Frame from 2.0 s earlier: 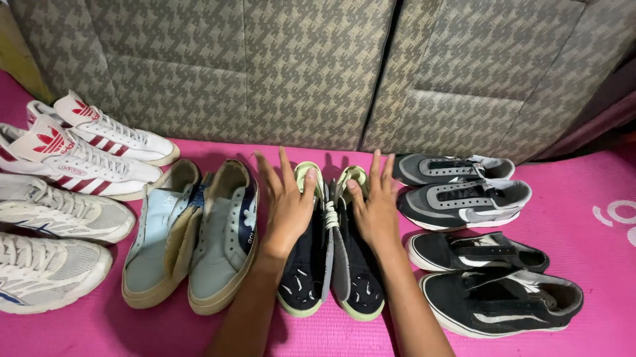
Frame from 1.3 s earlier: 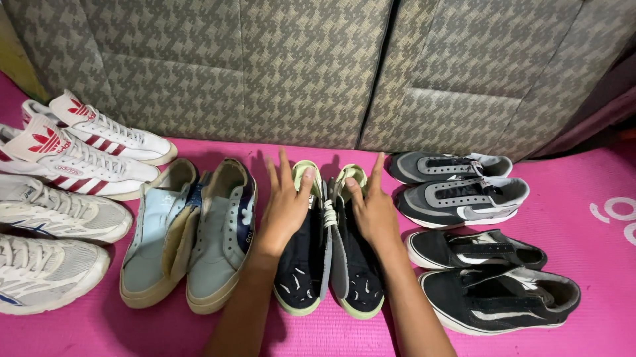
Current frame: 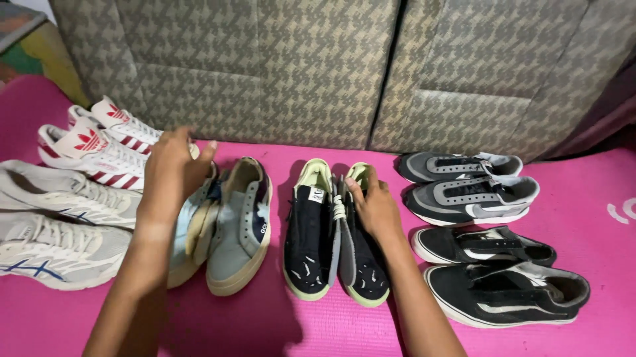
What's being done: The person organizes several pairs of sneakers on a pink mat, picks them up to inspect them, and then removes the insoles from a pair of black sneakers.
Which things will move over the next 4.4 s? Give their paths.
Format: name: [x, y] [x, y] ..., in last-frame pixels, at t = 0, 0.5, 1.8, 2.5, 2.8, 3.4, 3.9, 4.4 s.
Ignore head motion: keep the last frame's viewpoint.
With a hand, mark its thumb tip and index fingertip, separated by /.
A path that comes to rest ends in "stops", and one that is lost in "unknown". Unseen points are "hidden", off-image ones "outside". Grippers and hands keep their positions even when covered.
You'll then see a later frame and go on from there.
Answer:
light blue sneaker, navy inner side: [186, 238] [182, 246] [183, 227] [178, 231] [184, 175] [194, 106] [193, 114] [187, 115]
light blue sneaker, navy outer side: [240, 226] [240, 226] [237, 228] [237, 227] [243, 178] [253, 128] [252, 130] [247, 126]
tan insoles tied with blue lace: [206, 220] [206, 225] [208, 224] [203, 228] [210, 167] [225, 104] [223, 111] [218, 111]
left hand: [216, 147]/[194, 134] [244, 178]/[219, 180] [238, 196]/[223, 194] [232, 194]/[213, 188] [236, 155]/[205, 146] [234, 110]/[206, 90] [234, 118]/[208, 97] [229, 112]/[202, 95]

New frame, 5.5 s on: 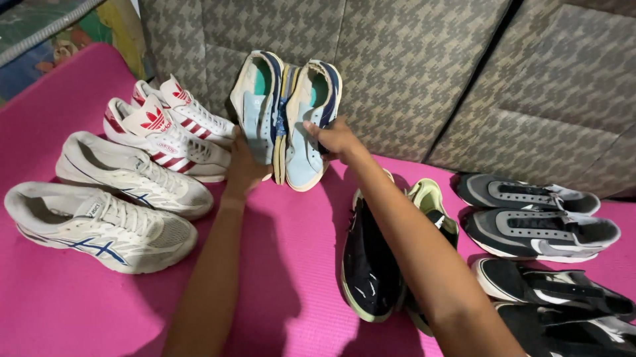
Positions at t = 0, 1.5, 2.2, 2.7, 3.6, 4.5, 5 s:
light blue sneaker, navy inner side: [256, 111] [270, 111] [268, 112] stops
light blue sneaker, navy outer side: [311, 125] [324, 119] stops
left hand: [275, 165]/[237, 127] [290, 160]/[273, 153] [291, 177]/[275, 181] [77, 193]/[116, 168] [163, 68]/[136, 91] [147, 63]/[141, 96] [118, 144]/[94, 159]
right hand: [306, 122]/[326, 124] [330, 133]/[358, 114] [381, 192]/[378, 155] [444, 196]/[437, 172] [451, 194]/[446, 178] stops

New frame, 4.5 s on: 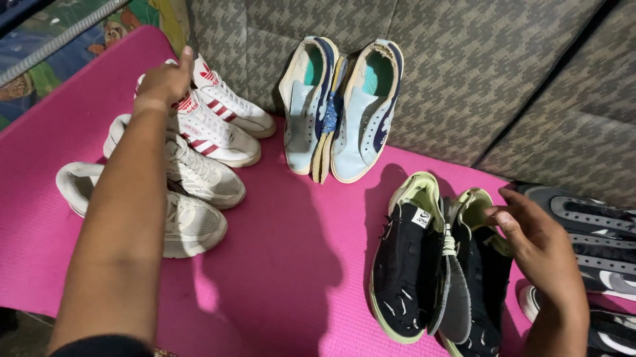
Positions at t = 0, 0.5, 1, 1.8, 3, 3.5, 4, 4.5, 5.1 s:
white Asics running shoe: [164, 216] [164, 216] [147, 216] [128, 215] [126, 212] [230, 240] stops
white Asics running shoe: [189, 169] [189, 169] [174, 172] [231, 191] stops
white Adidas sneaker with red stripes: [207, 129] [253, 152] stops
left hand: [190, 46]/[184, 80] [158, 130]/[137, 142] [129, 128]/[118, 156] [211, 179]/[206, 160] [180, 262]/[199, 214] [202, 262]/[215, 201] [409, 168]/[402, 158] [403, 182]/[406, 171] [399, 177]/[403, 171]
right hand: [500, 215]/[500, 193] [505, 214]/[503, 193] [501, 218]/[500, 197] [495, 219]/[493, 198] [495, 221]/[500, 202] [493, 220]/[497, 199] [507, 197]/[502, 192] [489, 212]/[482, 195] outside

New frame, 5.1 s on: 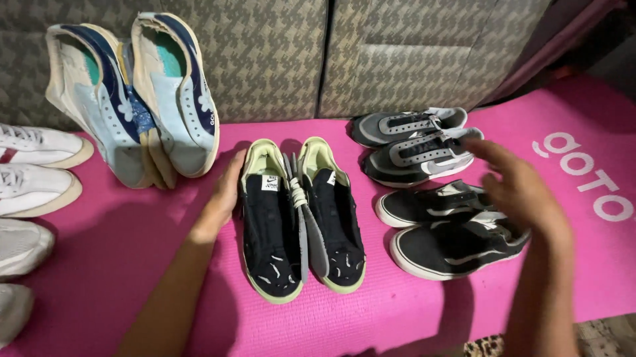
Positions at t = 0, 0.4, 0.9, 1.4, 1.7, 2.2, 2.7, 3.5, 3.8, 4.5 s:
black Vans sneaker with white stripe: [457, 248] [455, 249] [481, 253] [483, 253] [481, 253] [489, 251] stops
black Vans sneaker with white stripe: [437, 204] [434, 206] [455, 206] [457, 207] [454, 206] [462, 207] stops
grey and black Nike sneaker: [422, 159] [422, 159] [422, 159] [422, 159] [422, 159] [422, 159] [419, 159] [447, 157] [454, 160] [454, 160]
grey and black Nike sneaker: [408, 127] [408, 127] [408, 127] [408, 127] [408, 127] [408, 127] [406, 126] [429, 127] [437, 130] [437, 130]
left hand: [237, 154]/[247, 146] [238, 149]/[257, 143] [257, 159]/[262, 149] [262, 166]/[265, 149] [247, 160]/[258, 149] [247, 154]/[263, 147] [231, 153]/[240, 148] [235, 169]/[248, 150] [237, 156]/[251, 147] [240, 146]/[250, 145]
right hand: [494, 185]/[466, 145] [486, 224]/[479, 216] [516, 220]/[496, 208] [516, 220]/[492, 208] [514, 220]/[491, 208] [501, 153]/[492, 129] [453, 139]/[445, 130] [483, 134]/[464, 124] [472, 130]/[458, 103] [332, 137]/[346, 130]

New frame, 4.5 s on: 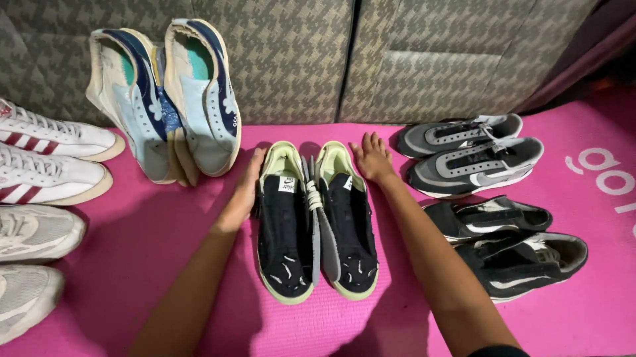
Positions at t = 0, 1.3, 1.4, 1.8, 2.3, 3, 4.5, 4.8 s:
black Nike sneaker with pale green sole: [285, 222] [272, 227] [266, 234] [262, 234] stops
black Nike sneaker with pale green sole: [347, 220] [333, 227] [330, 233] stops
grey insoles tied with cream lace: [317, 216] [303, 223] [299, 228] stops
left hand: [261, 146]/[270, 145] [242, 173]/[252, 163] [236, 177]/[242, 165] [231, 183]/[242, 171] [218, 208]/[205, 198] [187, 117]/[122, 102] [180, 119]/[138, 104] [179, 128]/[133, 112]
right hand: [351, 141]/[366, 134] [354, 172]/[341, 163] [350, 179]/[339, 171] [350, 180]/[341, 170] [353, 179]/[339, 168] [353, 151]/[338, 140] [358, 158]/[334, 150] [358, 159]/[332, 151]

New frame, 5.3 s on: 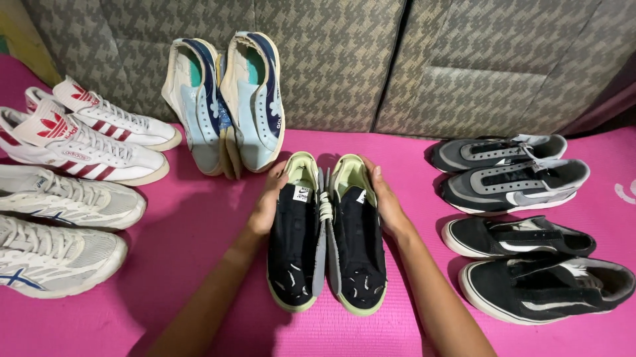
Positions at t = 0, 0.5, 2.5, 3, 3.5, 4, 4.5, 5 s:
black Nike sneaker with pale green sole: [294, 231] [295, 232] [291, 229] [291, 229] [294, 231] [293, 231] [305, 189] [319, 144]
black Nike sneaker with pale green sole: [358, 234] [359, 235] [358, 239] [358, 239] [358, 239] [356, 239] [361, 213] [362, 177]
grey insoles tied with cream lace: [326, 228] [326, 228] [401, 164] [420, 192] [442, 199] [391, 205] [413, 189] [408, 185]
left hand: [287, 175]/[286, 161] [286, 176]/[285, 155] [373, 235]/[387, 185] [384, 218]/[364, 184] [317, 225]/[313, 216] [352, 226]/[321, 202] [344, 183]/[346, 172] [359, 146]/[362, 135]
right hand: [381, 168]/[363, 157] [377, 168]/[360, 156] [423, 167]/[402, 147] [433, 181]/[418, 175] [415, 180]/[388, 170] [386, 191]/[367, 175] [415, 177]/[404, 170] [418, 173]/[408, 170]

